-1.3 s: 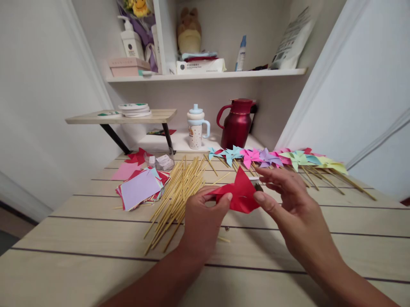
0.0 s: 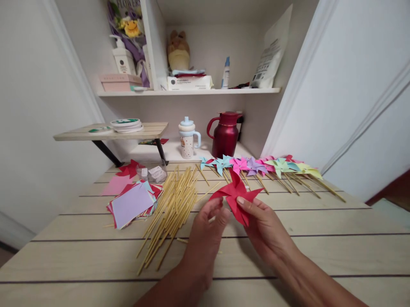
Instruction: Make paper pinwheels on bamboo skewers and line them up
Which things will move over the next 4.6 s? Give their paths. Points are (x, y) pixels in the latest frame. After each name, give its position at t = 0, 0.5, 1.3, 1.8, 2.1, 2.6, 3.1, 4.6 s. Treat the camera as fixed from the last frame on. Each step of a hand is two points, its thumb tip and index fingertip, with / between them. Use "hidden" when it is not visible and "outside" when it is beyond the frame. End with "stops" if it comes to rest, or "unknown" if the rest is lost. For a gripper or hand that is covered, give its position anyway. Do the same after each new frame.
red paper pinwheel: (236, 196) (227, 204) (226, 205) (209, 199) (210, 200) (211, 201) (220, 202) (227, 205)
left hand: (226, 206)/(224, 198) (227, 208)/(225, 210) (224, 208)/(221, 205) (207, 196)/(207, 200) (208, 197)/(209, 201) (210, 199)/(210, 200) (219, 204)/(219, 205) (224, 208)/(224, 206)
right hand: (236, 197)/(234, 196) (228, 206)/(226, 203) (227, 209)/(226, 204) (238, 203)/(237, 192) (229, 222)/(220, 213) (233, 217)/(223, 208) (232, 212)/(232, 214) unknown

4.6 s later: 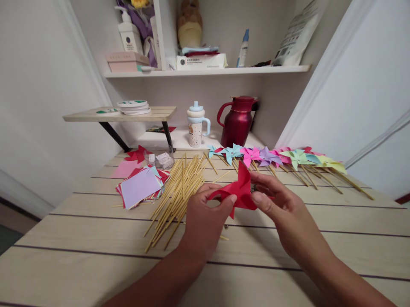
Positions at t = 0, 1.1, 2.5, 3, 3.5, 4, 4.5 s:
red paper pinwheel: (238, 192) (243, 186) (228, 187) (216, 185) (215, 185) (209, 178) (211, 180)
left hand: (235, 195)/(235, 192) (227, 184)/(236, 188) (227, 190)/(227, 194) (214, 186)/(214, 189) (214, 186)/(214, 190) (207, 180)/(205, 184) (211, 182)/(209, 188)

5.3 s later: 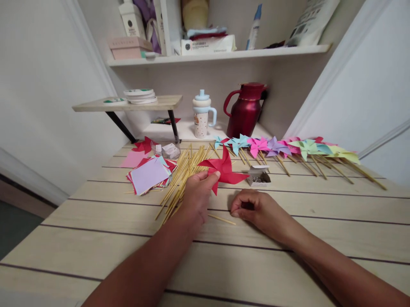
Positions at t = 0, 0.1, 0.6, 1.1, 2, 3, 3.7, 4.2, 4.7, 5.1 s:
red paper pinwheel: (224, 171) (224, 169) (237, 172) (248, 174) (250, 174) (249, 173) (248, 174) (250, 173) (253, 179) (251, 178)
metal thumbtack: (231, 212) (232, 210) (250, 187) (248, 190) (248, 189) (251, 188) (251, 187) (250, 186) stops
left hand: (224, 172)/(220, 181) (225, 171)/(221, 180) (230, 175)/(231, 180) (238, 178)/(240, 182) (245, 182)/(243, 181) (248, 183)/(245, 180) (247, 182)/(246, 181) (244, 181)/(246, 181) (241, 180)/(245, 183) (241, 182)/(241, 184)
right hand: (233, 210)/(236, 215) (234, 207)/(237, 212) (252, 187)/(252, 191) (249, 188)/(250, 194) (251, 187)/(253, 193) (253, 186)/(253, 189) (255, 185)/(254, 189) (257, 182)/(265, 165) (253, 186)/(256, 182) (253, 185)/(256, 185)

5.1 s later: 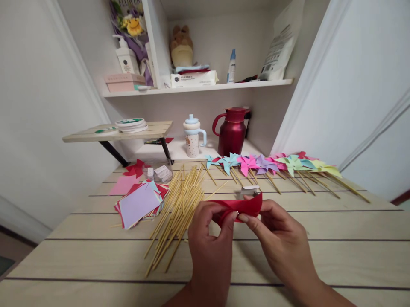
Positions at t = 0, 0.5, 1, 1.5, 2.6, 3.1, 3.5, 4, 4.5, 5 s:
red paper pinwheel: (240, 207) (243, 208) (243, 205) (242, 206) (243, 206) (243, 206) (244, 209) (244, 203) (260, 185) (258, 187)
metal thumbtack: (237, 216) hidden hidden hidden hidden hidden hidden (240, 210) (259, 191) (256, 193)
left hand: (231, 212)/(231, 215) (235, 212)/(236, 214) (236, 212)/(236, 212) (235, 212)/(234, 211) (235, 211)/(235, 212) (238, 213)/(240, 217) (234, 215)/(242, 217) (238, 213)/(216, 180) (205, 189)/(206, 187) (209, 193)/(212, 194)
right hand: (243, 214)/(245, 214) (245, 213)/(244, 212) (243, 211)/(246, 211) (242, 212)/(243, 210) (245, 213)/(247, 210) (246, 212)/(248, 211) (246, 214)/(249, 210) (247, 208)/(253, 191) (262, 192)/(271, 183) (260, 194)/(267, 188)

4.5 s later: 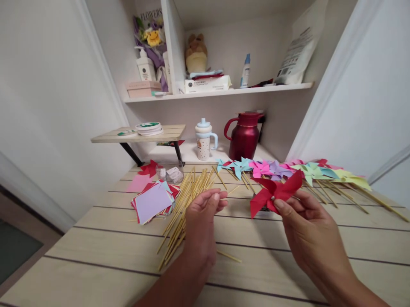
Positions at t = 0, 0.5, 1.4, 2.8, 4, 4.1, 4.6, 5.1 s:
red paper pinwheel: (274, 192) (272, 193) (264, 202) (269, 246) (280, 195) (280, 194) (275, 198) (269, 194)
metal thumbtack: (273, 198) (270, 199) (263, 206) hidden hidden hidden hidden hidden
left hand: (217, 192)/(218, 190) (221, 196)/(224, 197) (236, 203)/(229, 190) (252, 232)/(264, 232) (237, 205)/(238, 205) (237, 206)/(238, 207) (231, 206)/(234, 210) (228, 200)/(233, 201)
right hand: (276, 199)/(286, 191) (274, 201)/(282, 196) (267, 206)/(270, 200) (277, 238)/(274, 232) (274, 198)/(277, 191) (274, 198)/(278, 191) (270, 201)/(273, 196) (268, 199)/(263, 190)

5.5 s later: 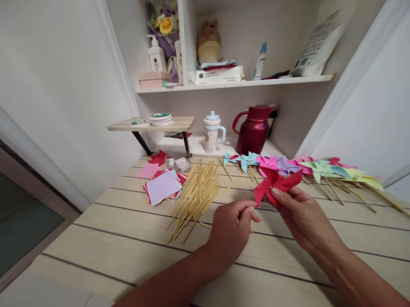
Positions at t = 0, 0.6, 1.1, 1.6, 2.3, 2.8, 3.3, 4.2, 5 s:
left hand: (251, 207)/(260, 206) (176, 216)/(183, 209) (171, 223)/(174, 223) (175, 215)/(173, 218) (160, 221)/(165, 223) (161, 221)/(159, 225) (157, 227)/(161, 229) (157, 222)/(161, 224) (156, 228)/(158, 232)
right hand: (271, 189)/(271, 185) (279, 185)/(278, 184) (272, 191)/(273, 186) (270, 194)/(269, 189) (268, 194)/(267, 190) (270, 195)/(269, 192) stops

